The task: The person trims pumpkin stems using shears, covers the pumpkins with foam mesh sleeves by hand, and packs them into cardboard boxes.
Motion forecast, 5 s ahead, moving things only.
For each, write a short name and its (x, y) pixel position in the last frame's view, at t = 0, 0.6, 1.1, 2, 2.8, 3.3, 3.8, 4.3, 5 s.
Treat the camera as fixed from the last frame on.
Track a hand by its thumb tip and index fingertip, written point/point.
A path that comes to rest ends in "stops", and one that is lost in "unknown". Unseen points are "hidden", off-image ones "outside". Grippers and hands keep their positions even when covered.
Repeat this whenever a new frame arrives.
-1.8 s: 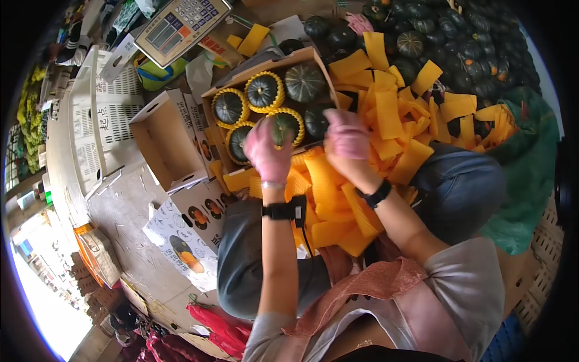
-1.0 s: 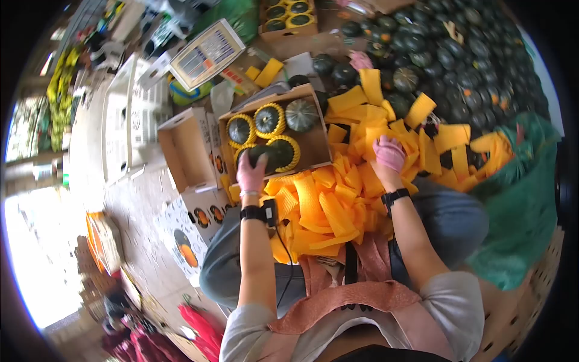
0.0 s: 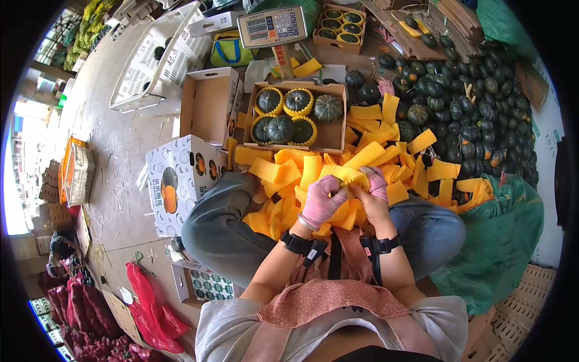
small dark green pumpkin: (280, 129) (280, 129) (280, 129) (280, 129) (293, 113) (295, 116) (319, 116) (322, 121) (324, 122)
yellow foam mesh sleeve: (346, 176) (335, 196) (321, 208) (288, 112) (293, 103) (294, 108) (311, 111) (317, 114) (320, 115)
left hand: (345, 191)/(339, 190) (320, 190)/(328, 189) (316, 211)/(319, 211) (287, 122)/(282, 120) (291, 127)/(287, 110) (294, 141)/(285, 112) (312, 141)/(312, 119) (304, 142)/(306, 124) (314, 172)/(300, 172)
right hand: (352, 186)/(357, 170) (352, 200)/(350, 175) (337, 200)/(330, 177) (304, 117)/(307, 124) (302, 117)/(306, 113) (302, 120)/(306, 112) (318, 135)/(327, 109) (315, 134)/(322, 117) (320, 114)/(321, 96)

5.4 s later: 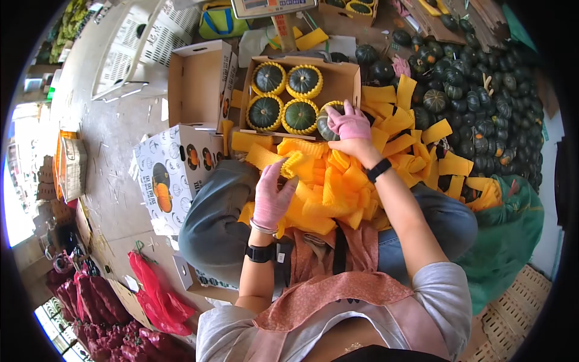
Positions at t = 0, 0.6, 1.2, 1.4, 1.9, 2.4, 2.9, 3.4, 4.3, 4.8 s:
yellow foam mesh sleeve: (295, 166) (332, 181) (357, 159) (360, 186) (367, 188) (352, 216) (360, 193) (337, 123) (331, 119) (333, 118)
left hand: (296, 179)/(289, 162) (331, 201)/(330, 195) (343, 203)/(339, 195) (335, 214)/(341, 215) (352, 217)/(349, 204) (344, 232)/(340, 224) (337, 175)/(347, 186) (323, 110)/(324, 108) (315, 108)/(310, 99) (326, 131)/(328, 95)
right hand: (331, 137)/(334, 118) (330, 214)/(344, 215) (369, 184)/(369, 173) (377, 195)/(374, 164) (378, 183)/(366, 165) (352, 212)/(345, 199) (402, 175)/(391, 165) (355, 116)/(353, 116) (350, 101)/(351, 93) (348, 122)/(347, 106)

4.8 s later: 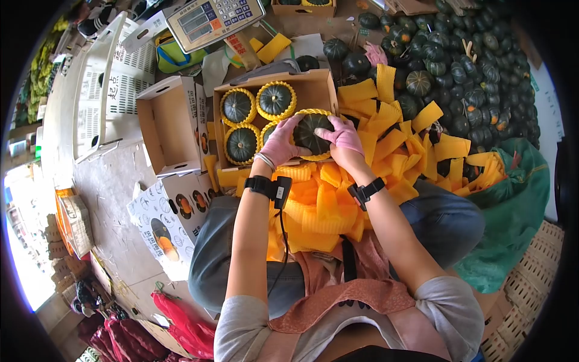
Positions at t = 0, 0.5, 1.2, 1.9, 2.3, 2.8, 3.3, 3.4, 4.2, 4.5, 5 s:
small dark green pumpkin: hidden hidden (317, 137) (317, 137) (317, 137) (317, 137) (322, 125) (319, 128) (138, 210) (136, 217) (149, 205)
large grey-green pumpkin: (313, 134) (313, 134) (309, 77) (315, 96) (311, 94) (311, 96) (308, 89) (300, 88) (159, 192) (153, 197) (133, 215)
yellow foam mesh sleeve: hidden hidden (317, 140) (317, 140) (317, 140) (317, 140) (322, 128) (318, 131) (140, 211) (139, 217) (151, 208)
yellow foam mesh sleeve: (314, 133) (314, 132) (305, 76) (312, 95) (308, 92) (311, 98) (307, 92) (299, 91) (161, 196) (155, 202) (135, 220)
green pumpkin in yellow sleeve: (271, 138) (271, 138) (271, 138) (271, 138) (271, 138) (271, 138) (277, 132) (271, 136) (150, 240) (148, 247) (165, 240)
cardboard box of pumpkins: (276, 119) (276, 119) (276, 119) (276, 119) (276, 119) (277, 120) (271, 121) (264, 125) (165, 235) (160, 236) (157, 238)
left hand: (308, 153)/(302, 113) (308, 159)/(301, 113) (293, 105)/(284, 79) (288, 111)/(279, 88) (288, 117)/(275, 95) (224, 152)/(221, 147) (219, 155)/(212, 136) (211, 166)/(202, 145) (204, 274)/(200, 268) (203, 271)/(201, 271) (203, 254)/(191, 253)
right hand: (329, 137)/(325, 119) (315, 126)/(331, 114) (291, 92)/(312, 60) (301, 116)/(298, 82) (291, 123)/(295, 88) (336, 142)/(337, 114) (348, 131)/(343, 114) (347, 129)/(340, 112) (200, 190)/(191, 177) (321, 137)/(316, 121) (410, 239)/(412, 219)

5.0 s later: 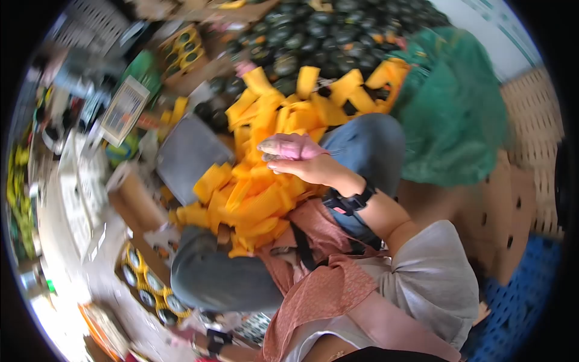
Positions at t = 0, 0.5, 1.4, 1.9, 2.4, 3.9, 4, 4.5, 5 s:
empty cardboard box: hidden (470, 294) hidden hidden (153, 90) (186, 158) (175, 158) stops
metal pruning shears: hidden hidden hidden hidden hidden (305, 65) (305, 65) (305, 65) (350, 34)
left hand: (180, 279)/(173, 283) (230, 171)/(214, 149) (224, 155)/(210, 145) (265, 191)/(257, 178) (210, 134)/(205, 120) (209, 184)/(206, 179) (201, 179)/(196, 175) (241, 203)/(221, 194) (230, 214)/(228, 210)
right hand: (271, 167)/(259, 151) (475, 190)/(484, 185) (466, 238)/(471, 238) (479, 82)/(492, 83) (231, 73)/(229, 51) (322, 94)/(327, 87) (329, 89)/(330, 87) (347, 85)/(350, 84) (354, 43)/(356, 39)

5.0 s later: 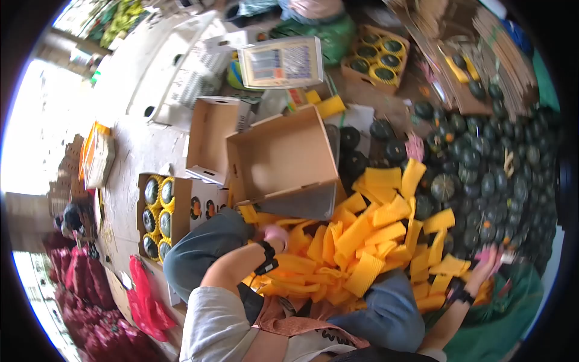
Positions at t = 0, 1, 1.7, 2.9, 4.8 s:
metal pruning shears: (496, 260) (455, 202) (398, 173) (456, 214) outside
dark green striped pumpkin: hidden (404, 158) (387, 208) (428, 238) (465, 351)
left hand: (279, 245)/(280, 239) (402, 177)/(402, 147) (302, 196)/(302, 184) (344, 129)/(335, 138) (295, 249)/(289, 238)
right hand: (490, 247)/(494, 242) (438, 219)/(444, 208) (398, 202)/(400, 188) (440, 240)/(443, 223) outside/(477, 338)

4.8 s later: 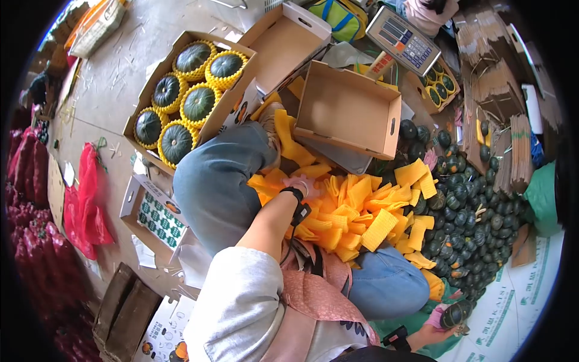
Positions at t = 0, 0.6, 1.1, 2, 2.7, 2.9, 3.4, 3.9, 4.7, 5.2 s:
empty cardboard box: (348, 110) (348, 110) (350, 111) (379, 132) (352, 129) stops
metal pruning shears: (460, 329) (450, 313) (464, 297) (462, 297) (407, 214) (430, 200) (433, 76) (430, 70) (417, 263) (455, 343)
dark green striped pumpkin: (453, 315) (450, 300) (452, 294) (452, 288) (398, 184) (369, 170) (337, 138) (339, 135) (414, 234) (466, 314)
left hand: (321, 191)/(311, 178) (317, 164)/(313, 160) (360, 149)/(360, 143) (366, 173)/(372, 171) (402, 165)/(406, 170) (355, 144)/(382, 154) (313, 121)/(340, 115) (312, 121)/(341, 114) (411, 217)/(425, 211) (476, 304)/(472, 300)
right hand: (454, 327)/(462, 306) (452, 308)/(450, 295) (456, 299)/(459, 285) (456, 293)/(459, 280) (398, 216)/(421, 205) (412, 198)/(425, 195) (420, 72)/(430, 80) (415, 71)/(427, 82) (406, 283)/(422, 279) (446, 355)/(453, 352)

